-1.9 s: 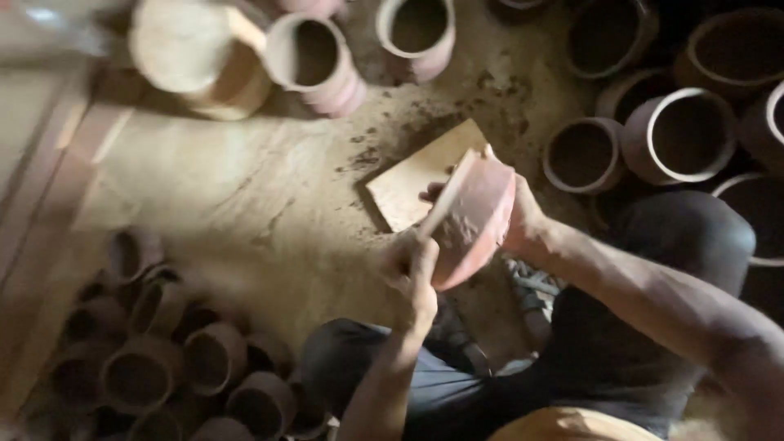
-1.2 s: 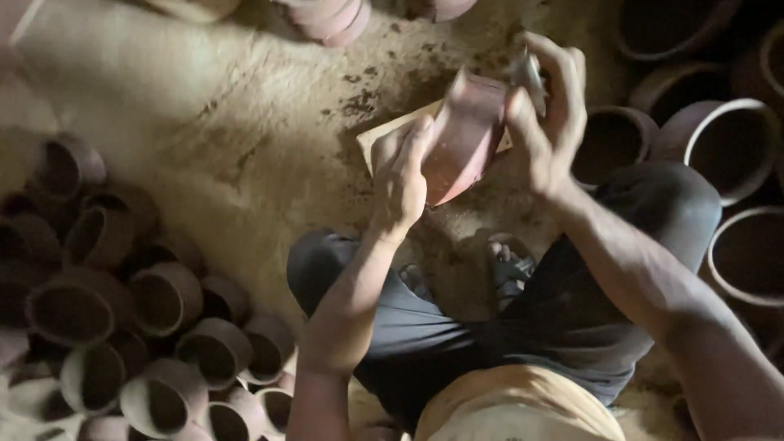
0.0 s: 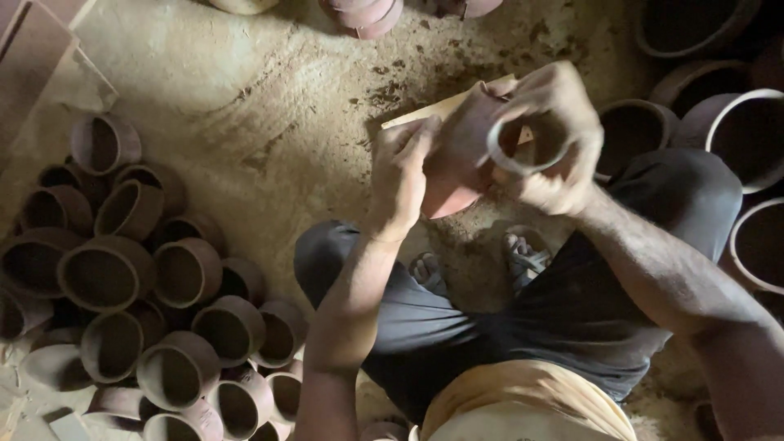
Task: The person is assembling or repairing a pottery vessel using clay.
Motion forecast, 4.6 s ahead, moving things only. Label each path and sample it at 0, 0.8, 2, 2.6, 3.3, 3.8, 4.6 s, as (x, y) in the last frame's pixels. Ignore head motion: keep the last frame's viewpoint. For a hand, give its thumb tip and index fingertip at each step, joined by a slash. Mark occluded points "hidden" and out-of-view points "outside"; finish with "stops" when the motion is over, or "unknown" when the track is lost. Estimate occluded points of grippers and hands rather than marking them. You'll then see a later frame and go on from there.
reddish clay bowl: (463, 153) (493, 160) (474, 153) (470, 138) (478, 140) (485, 146) (505, 146)
metal scraping ring: (529, 141) (558, 145) (525, 181) (551, 217) (523, 173) (531, 175) hidden
left hand: (431, 122)/(448, 134) (439, 146)/(434, 183) (419, 161)/(407, 186) (383, 152)/(396, 186) (392, 134)/(417, 183) (419, 164)/(423, 162) (472, 193)/(472, 196)
right hand: (490, 175)/(494, 123) (513, 179)/(559, 105) (481, 211)/(517, 133) (503, 230)/(538, 161) (463, 181)/(538, 117) (479, 177)/(540, 122) (556, 44)/(523, 34)

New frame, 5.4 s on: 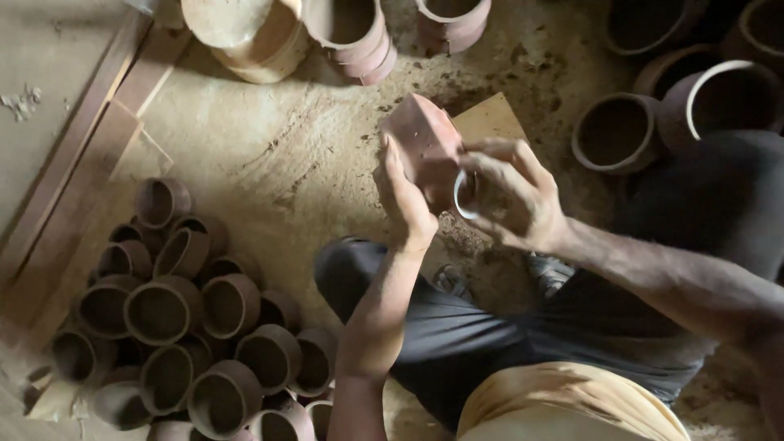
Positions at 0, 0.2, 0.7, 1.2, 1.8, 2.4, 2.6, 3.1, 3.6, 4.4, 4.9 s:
reddish clay bowl: (424, 149) (433, 147) (438, 142) (437, 133) (450, 154) (448, 140) (482, 163) (481, 165) (458, 141) (451, 146) (452, 146)
metal scraping ring: (473, 194) (486, 182) (471, 164) (461, 161) (470, 131) (530, 115) (533, 104) (541, 81) (499, 172) (482, 187) (478, 176)
left hand: (383, 150)/(392, 127) (396, 152)/(394, 125) (424, 147)/(446, 175) (427, 146)/(433, 134) (446, 169)/(451, 164) (444, 175)/(449, 160) (473, 212)/(473, 207) (457, 179)/(468, 208) (435, 160)/(464, 169) (432, 159)/(439, 141) (440, 151)/(437, 127)
right hand: (466, 214)/(469, 154) (472, 216)/(483, 150) (465, 203)/(466, 134) (455, 199)/(462, 123) (460, 163)/(464, 94) (499, 177)/(507, 111) (524, 93)/(495, 107) (521, 94)/(532, 67) (480, 201)/(499, 134) (467, 211)/(469, 148) (472, 217)/(480, 139)

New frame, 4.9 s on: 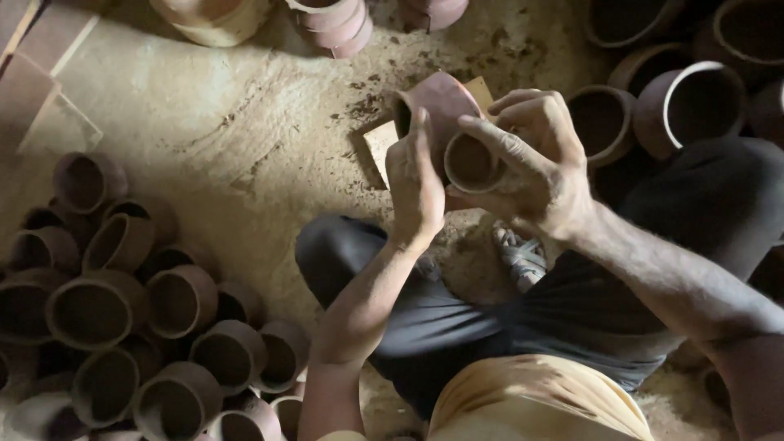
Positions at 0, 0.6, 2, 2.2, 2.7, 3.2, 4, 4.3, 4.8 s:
reddish clay bowl: (439, 125) (488, 142) (486, 172) (489, 174) (497, 174) (509, 166) (491, 170) (490, 172) (495, 168)
metal scraping ring: (474, 160) hidden (519, 184) (525, 185) (516, 182) (631, 109) (507, 158) stops
left hand: (426, 129)/(422, 102) (444, 141)/(461, 131) (455, 117)/(491, 134) (457, 118)/(493, 137) (466, 114)/(502, 138) (454, 127)/(468, 164) (462, 128)/(470, 156) (466, 129)/(480, 136) (468, 133)/(474, 154)
right hand: (463, 205)/(482, 119) (541, 111)/(550, 63) (485, 203)/(517, 142) (494, 218)/(515, 144) (508, 221)/(528, 145) (614, 137)/(615, 73) (484, 188)/(520, 110) (473, 184)/(500, 115) (475, 205)/(495, 124)

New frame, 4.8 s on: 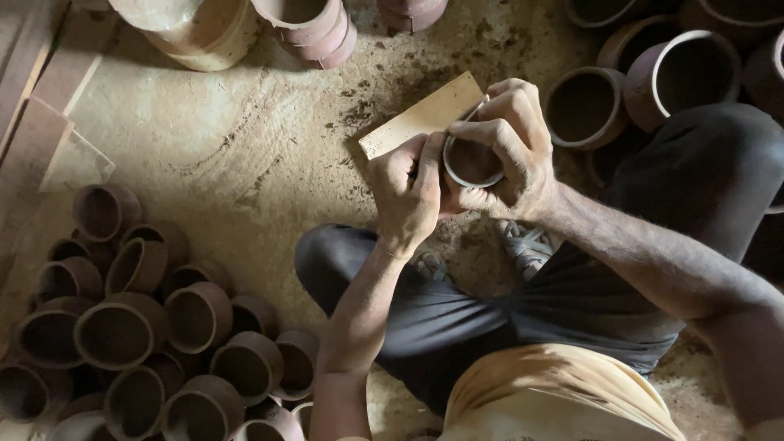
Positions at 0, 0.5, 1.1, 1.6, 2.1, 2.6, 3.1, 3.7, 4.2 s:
reddish clay bowl: (466, 165) (460, 145) (452, 152) (449, 156) (454, 150) (460, 151) (452, 150) (454, 133) (417, 118)
metal scraping ring: (474, 157) (473, 158) (483, 177) (476, 174) (520, 180) (483, 171) (479, 173) (497, 84) (466, 182)
left hand: (435, 135)/(447, 154) (426, 130)/(441, 145) (398, 120)/(427, 145) (400, 121)/(430, 140) (386, 123)/(419, 152) (396, 127)/(429, 149) (390, 125)/(428, 137) (421, 123)/(434, 158) (367, 121)/(385, 111)
right hand: (447, 204)/(458, 123) (461, 201)/(473, 128) (451, 202)/(481, 136) (436, 204)/(469, 134) (474, 208)/(495, 143) (449, 206)/(473, 130) (446, 213)/(472, 135) (477, 112)/(492, 55) (446, 209)/(453, 154)

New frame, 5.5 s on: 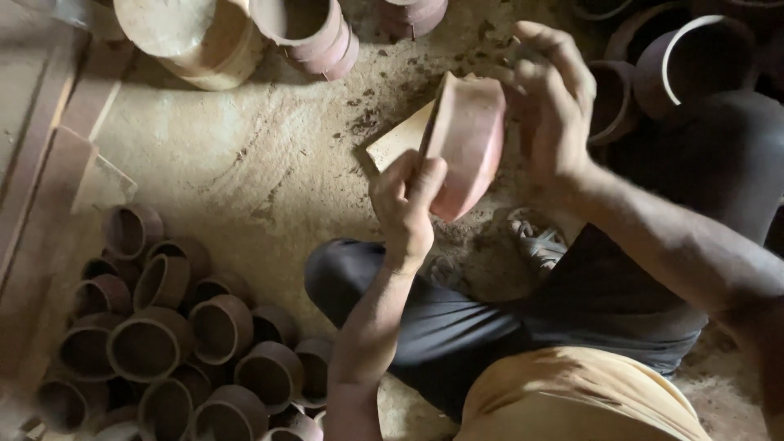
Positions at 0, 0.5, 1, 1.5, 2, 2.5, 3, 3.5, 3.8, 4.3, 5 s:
reddish clay bowl: (466, 145) (470, 159) (419, 144) (406, 144) (406, 155) (447, 169) (433, 162) (413, 154) (414, 144) (419, 151) (430, 181)
metal scraping ring: (524, 61) (495, 64) (449, 155) (451, 180) (445, 218) (452, 144) (461, 63) (427, 138) (435, 188) stops
left hand: (422, 165)/(427, 179) (446, 179)/(445, 157) (415, 157)/(395, 127) (384, 146)/(375, 119) (353, 134)/(377, 126) (459, 203)/(456, 190) (395, 188)/(412, 186) (410, 173)/(395, 149) (410, 158)/(414, 150) (413, 161)/(412, 136) (407, 146)/(453, 154)
right hand: (507, 104)/(493, 66) (486, 79)/(472, 50) (439, 189)/(438, 116) (441, 206)/(445, 140) (433, 231)/(420, 210) (468, 111)/(436, 120) (453, 77)/(448, 48) (423, 185)/(415, 106) (440, 209)/(418, 147) (440, 212)/(426, 140) (468, 228)/(420, 167)

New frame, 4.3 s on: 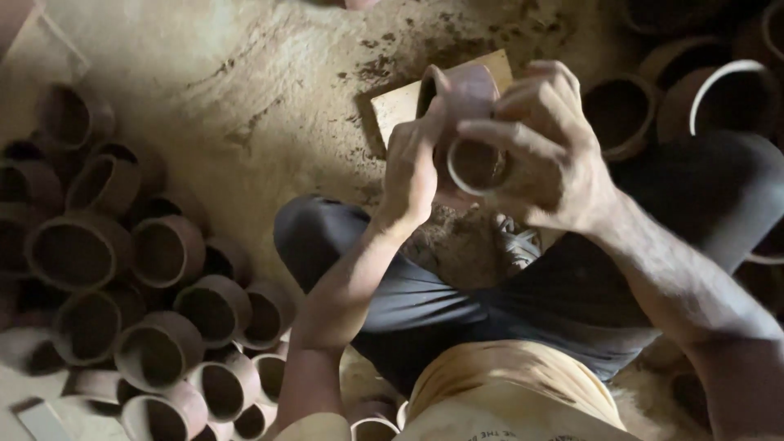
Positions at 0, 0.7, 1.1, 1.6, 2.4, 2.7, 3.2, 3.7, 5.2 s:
reddish clay bowl: (463, 123) (471, 161) (480, 164) (483, 176) (489, 164) (502, 125) (492, 166) (449, 267) (479, 273)
metal scraping ring: (479, 163) (491, 169) (498, 170) (506, 174) (577, 122) (589, 92) (612, 38) (540, 331) (529, 317)
left hand: (455, 133)/(458, 102) (452, 112)/(493, 136) (460, 113)/(503, 134) (461, 124)/(514, 140) (454, 136)/(486, 156) (512, 181)/(514, 177) (476, 180)/(463, 168) (360, 285)/(392, 230) (430, 298)/(445, 227)
right hand: (474, 198)/(483, 111) (507, 225)/(476, 142) (506, 213)/(486, 141) (513, 218)/(485, 163) (545, 184)/(537, 142) (536, 80)/(519, 82) (585, 50)/outside (519, 358)/(539, 291) (507, 354)/(528, 286)

